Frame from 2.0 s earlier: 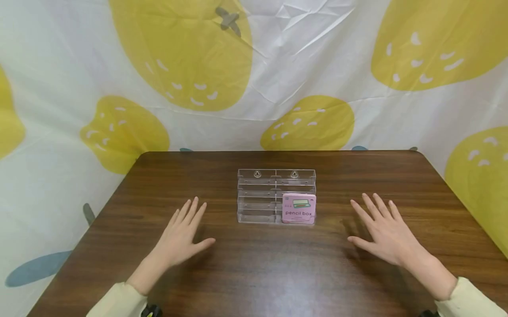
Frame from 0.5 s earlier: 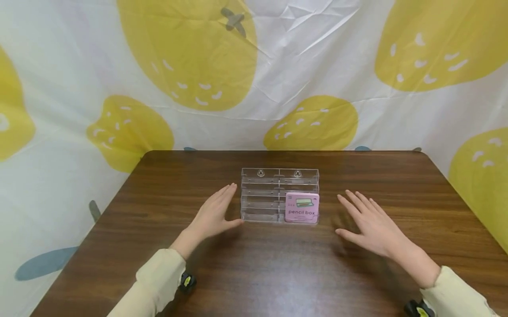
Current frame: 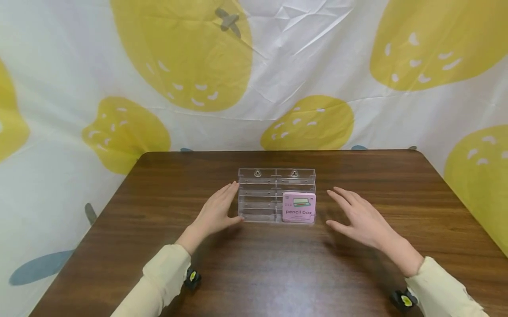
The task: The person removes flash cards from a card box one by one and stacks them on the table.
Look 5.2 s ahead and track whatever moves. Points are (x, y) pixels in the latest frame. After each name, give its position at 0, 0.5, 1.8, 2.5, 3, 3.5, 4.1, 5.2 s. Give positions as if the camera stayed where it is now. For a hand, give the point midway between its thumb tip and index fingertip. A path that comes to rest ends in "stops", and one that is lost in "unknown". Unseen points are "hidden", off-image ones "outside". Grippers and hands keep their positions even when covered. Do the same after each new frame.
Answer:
pink 'pencil box' flash card: (299, 208) (299, 208) (300, 208) (299, 208) (301, 204) (301, 200) (301, 201) (297, 241)
right hand: (327, 203) (316, 200) (307, 196) (309, 195) (313, 193) (314, 190) (315, 191) (309, 224)

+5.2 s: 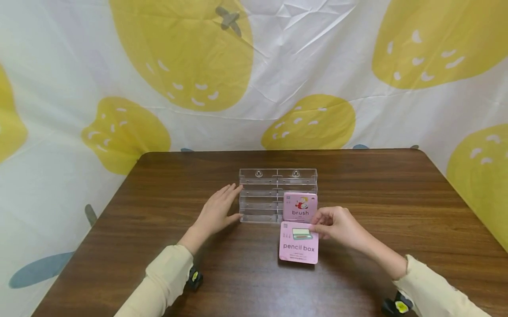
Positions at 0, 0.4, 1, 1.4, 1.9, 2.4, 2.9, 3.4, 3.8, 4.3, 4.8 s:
pink 'pencil box' flash card: (299, 242) (296, 258) (291, 270) (292, 272) stops
right hand: (311, 224) (307, 237) (302, 248) (301, 251) (301, 252) (300, 253) (303, 251) (306, 247) (305, 245) (308, 232) (309, 221)

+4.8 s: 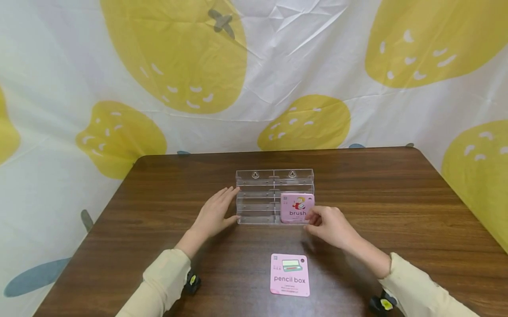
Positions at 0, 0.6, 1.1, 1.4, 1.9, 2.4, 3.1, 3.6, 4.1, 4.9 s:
pink 'brush' flash card: (298, 209) (298, 209) (298, 209) (298, 209) (298, 209) (298, 209) (299, 204) (300, 198) (296, 200) (291, 213)
right hand: (306, 221) (309, 208) (310, 202) (310, 196) (308, 192) (307, 195) (311, 191) (313, 186) (311, 187) (305, 200)

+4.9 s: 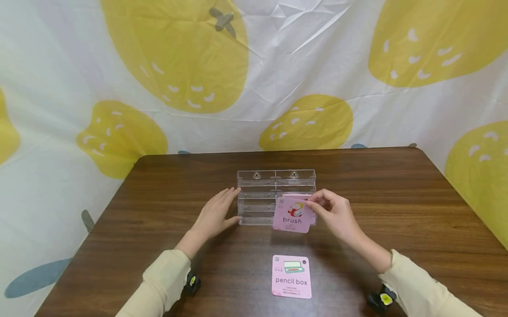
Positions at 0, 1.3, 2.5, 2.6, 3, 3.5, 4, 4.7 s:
pink 'brush' flash card: (293, 215) (292, 253) (291, 272) (291, 273) stops
right hand: (308, 201) (304, 231) (301, 249) (301, 249) (299, 250) (301, 250) (306, 248) (311, 235)

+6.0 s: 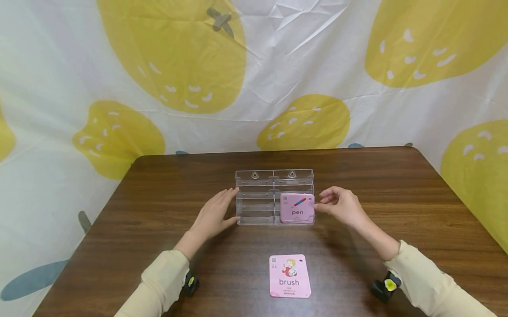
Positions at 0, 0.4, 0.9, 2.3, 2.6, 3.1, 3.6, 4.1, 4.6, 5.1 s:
pink 'pen' flash card: (298, 209) (298, 209) (298, 209) (298, 209) (298, 208) (298, 205) (299, 200) stops
right hand: (317, 199) (315, 197) (313, 198) (309, 196) (310, 193) (312, 191) (313, 187) stops

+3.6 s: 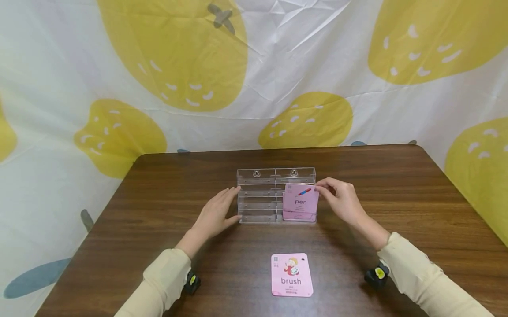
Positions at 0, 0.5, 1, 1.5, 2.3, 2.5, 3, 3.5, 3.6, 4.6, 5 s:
pink 'pen' flash card: (301, 199) (301, 198) (302, 198) (302, 199) (299, 215) (297, 223) (295, 237) (292, 248) (292, 250) (291, 269) (291, 272)
right hand: (315, 186) (316, 184) (316, 184) (317, 186) (314, 200) (312, 205) (309, 218) (307, 227) (307, 228) (303, 246) (303, 248)

